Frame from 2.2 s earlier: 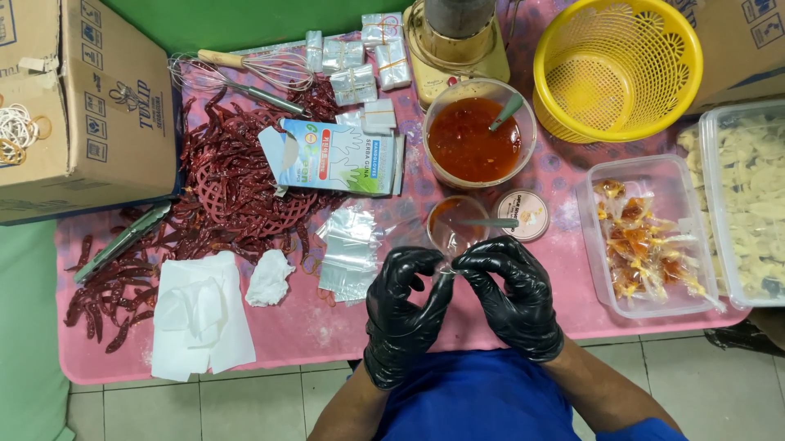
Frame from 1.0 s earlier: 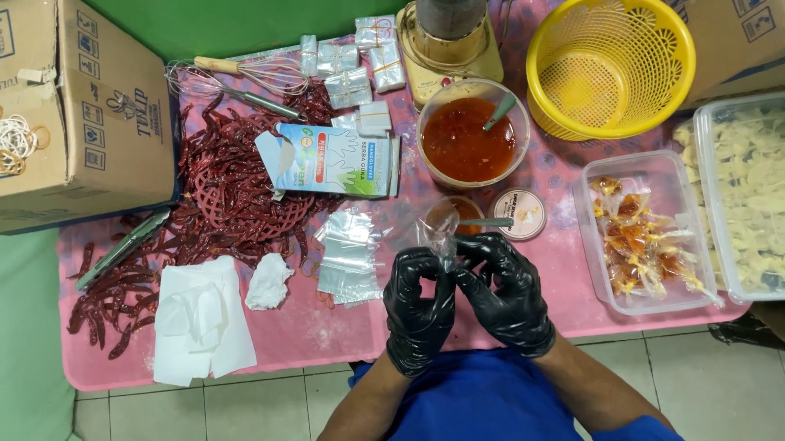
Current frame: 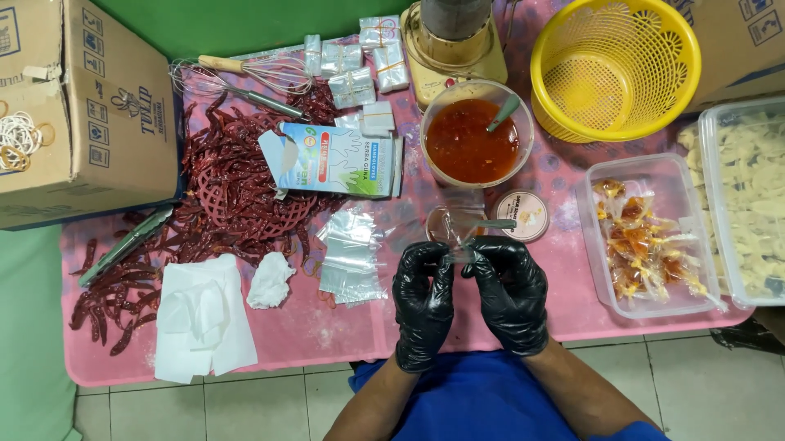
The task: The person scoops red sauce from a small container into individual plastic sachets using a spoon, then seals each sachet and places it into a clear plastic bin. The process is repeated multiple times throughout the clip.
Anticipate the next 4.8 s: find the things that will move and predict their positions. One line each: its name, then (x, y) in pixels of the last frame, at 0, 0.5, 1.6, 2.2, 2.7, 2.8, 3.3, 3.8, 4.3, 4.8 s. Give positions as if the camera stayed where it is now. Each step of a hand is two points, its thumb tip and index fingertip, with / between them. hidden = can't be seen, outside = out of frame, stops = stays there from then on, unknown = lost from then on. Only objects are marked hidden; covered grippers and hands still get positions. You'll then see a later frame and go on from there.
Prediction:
clear plastic sachet: (456, 233) (459, 273) (435, 250) (438, 252) (439, 246) (441, 247) (445, 261) (439, 280) (439, 274) (439, 290)
left hand: (445, 251)/(442, 249) (437, 296)/(450, 279) (441, 273)/(436, 263) (438, 260)/(431, 265) (433, 265)/(428, 260) (433, 263)/(430, 253) (447, 260)/(435, 235) (467, 278)/(449, 258) (465, 284)/(454, 256) (462, 292)/(456, 274)
right hand: (479, 251)/(476, 243) (482, 262)/(466, 266) (451, 271)/(457, 248) (447, 282)/(447, 270) (460, 275)/(459, 262) (463, 277)/(458, 266) (465, 287)/(451, 267) (465, 301)/(461, 269) (448, 311)/(443, 280) (442, 335)/(453, 303)

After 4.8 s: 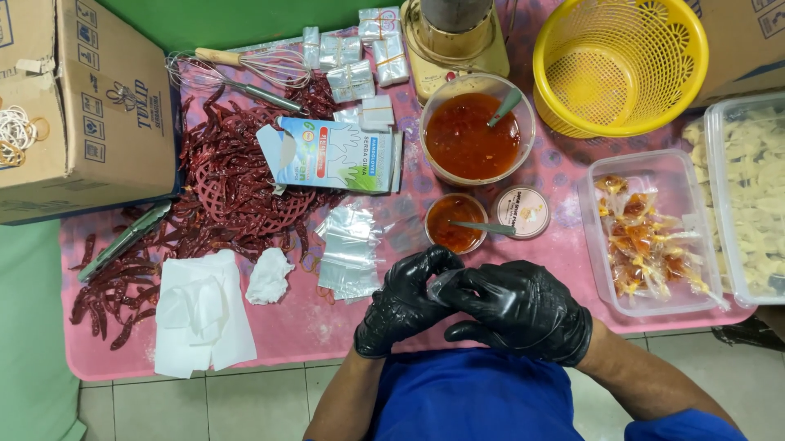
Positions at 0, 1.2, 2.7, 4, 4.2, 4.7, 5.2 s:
clear plastic sachet: (442, 287) (413, 254) (404, 243) (398, 240) (400, 238) (428, 233) (449, 236)
long metal spoon: (483, 227) (477, 227) (479, 229) (496, 225) (500, 223) (531, 220) (540, 226)
left hand: (465, 289)/(459, 271) (447, 252)/(428, 236) (423, 237)/(401, 234) (424, 227)/(407, 229) (426, 225)/(409, 227) (451, 207)/(435, 208) (466, 212)/(451, 213)
right hand: (444, 332)/(456, 300) (470, 227)/(474, 214) (504, 231)/(497, 231) (534, 217)/(523, 213) (540, 217)/(529, 213) (577, 209)/(560, 206) (593, 212)/(565, 214)

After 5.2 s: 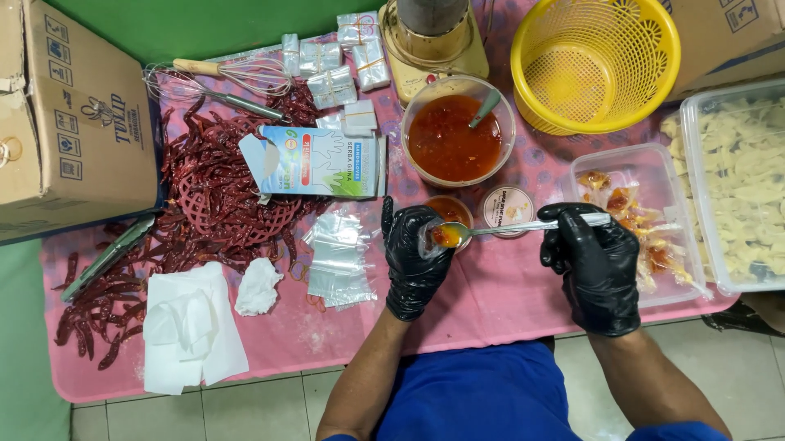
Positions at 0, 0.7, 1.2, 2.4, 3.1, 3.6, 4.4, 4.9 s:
clear plastic sachet: (432, 240) (432, 240) (401, 241) (396, 238) (430, 237) (425, 237) (410, 240) (430, 250)
long metal spoon: (518, 228) (460, 260) (481, 234) (503, 220) (497, 232) (453, 255) (472, 221) hidden
left hand: (448, 215)/(433, 217) (443, 218)/(429, 219) (425, 221)/(412, 223) (426, 223)/(415, 223) (451, 219)/(430, 217) (441, 217)/(430, 219) (442, 228)/(433, 218) (466, 251)/(459, 205)
right hand: (569, 212)/(543, 214) (488, 281)/(472, 277) (515, 236)/(503, 234) (540, 204)/(527, 204) (526, 222)/(514, 227) (480, 273)/(469, 264) (489, 215)/(485, 214) (447, 267)/(454, 232)

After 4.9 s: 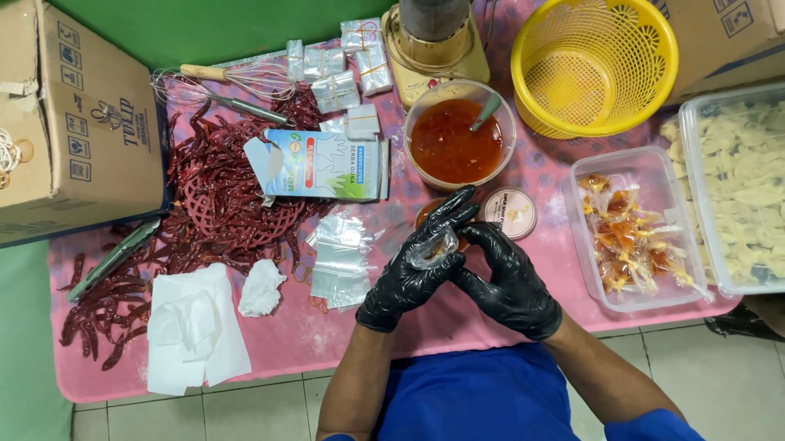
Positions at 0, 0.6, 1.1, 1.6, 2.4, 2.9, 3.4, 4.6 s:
clear plastic sachet: (433, 249) (460, 233) (462, 240) (468, 243) (452, 246) (449, 241) (448, 241) (432, 239)
left hand: (469, 250)/(462, 204) (445, 243)/(435, 235) (446, 242)/(444, 245) (447, 246)/(443, 246) (456, 240)/(447, 240) (461, 247)/(451, 240) (459, 248)/(454, 241) (452, 230)/(447, 213)
right hand: (450, 266)/(457, 232) (438, 245)/(450, 224) (456, 233)/(455, 218) (462, 234)/(463, 231) (460, 236)/(465, 231) (458, 240)/(462, 238) (454, 247)/(454, 226) (450, 217)/(450, 227)

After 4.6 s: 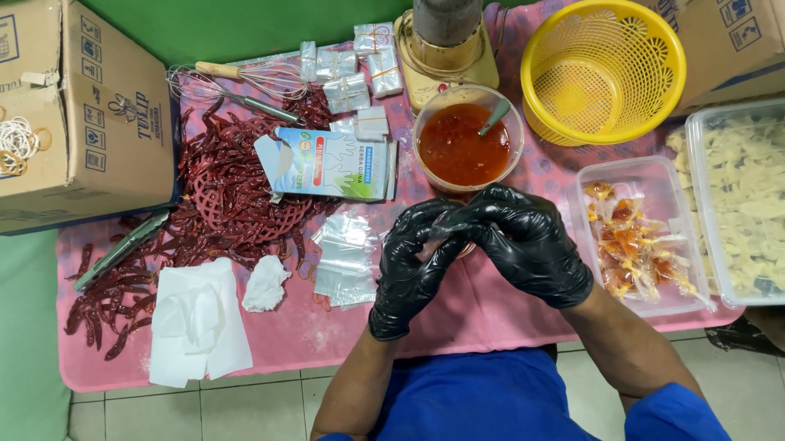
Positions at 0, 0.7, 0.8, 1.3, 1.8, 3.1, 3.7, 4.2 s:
clear plastic sachet: (442, 239) (453, 232) (449, 233) (454, 228) (452, 231) (459, 243) (468, 261) (466, 250)
left hand: (461, 231)/(456, 214) (479, 231)/(447, 201) (480, 217)/(458, 200) (468, 234)/(442, 216) (481, 237)/(448, 216) (459, 255)/(458, 242) (465, 260)/(461, 244) (462, 254)/(463, 242)
right hand: (460, 218)/(459, 228) (461, 205)/(459, 208) (449, 213)/(449, 214) (459, 206)/(459, 207) (458, 206)/(456, 209) (490, 231)/(476, 227) (488, 260)/(475, 265) (488, 243)/(471, 233)

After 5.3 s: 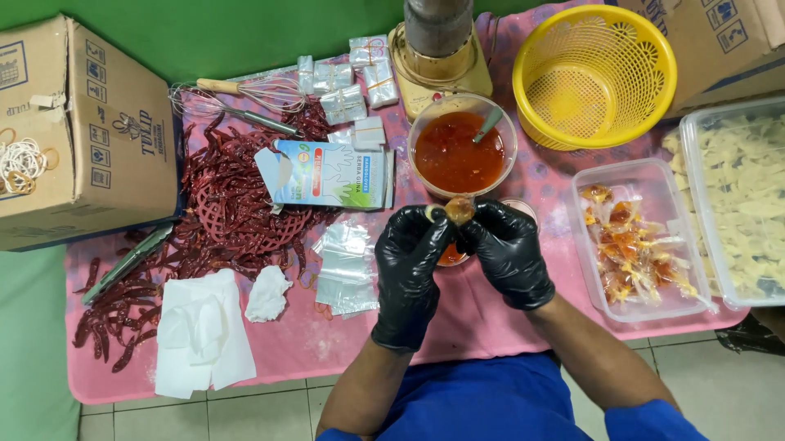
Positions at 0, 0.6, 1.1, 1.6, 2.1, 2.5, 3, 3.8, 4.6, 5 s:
clear plastic sachet: (454, 212) (438, 242) (449, 267) (452, 285) (452, 281) (448, 273) (455, 277) (511, 271) hidden hidden
clear plastic sachet: hidden hidden hidden hidden hidden hidden hidden hidden (349, 259) (387, 277)
left hand: (446, 220)/(436, 211) (448, 238)/(440, 241) (459, 273)/(449, 269) (451, 270)/(442, 273) (451, 271)/(446, 273) (444, 269)/(440, 265) (450, 275)/(448, 253) (477, 319)/(448, 261) (362, 245)/(361, 242) (391, 256)/(388, 256)
right hand: (458, 219)/(460, 217) (459, 252)/(453, 251) (460, 257)/(463, 263) (462, 262)/(451, 257) (451, 274)/(453, 273) (457, 275)/(457, 275) (459, 258)/(458, 260) (557, 259)/(551, 261) (512, 257)/(504, 243) (456, 303)/(454, 279)

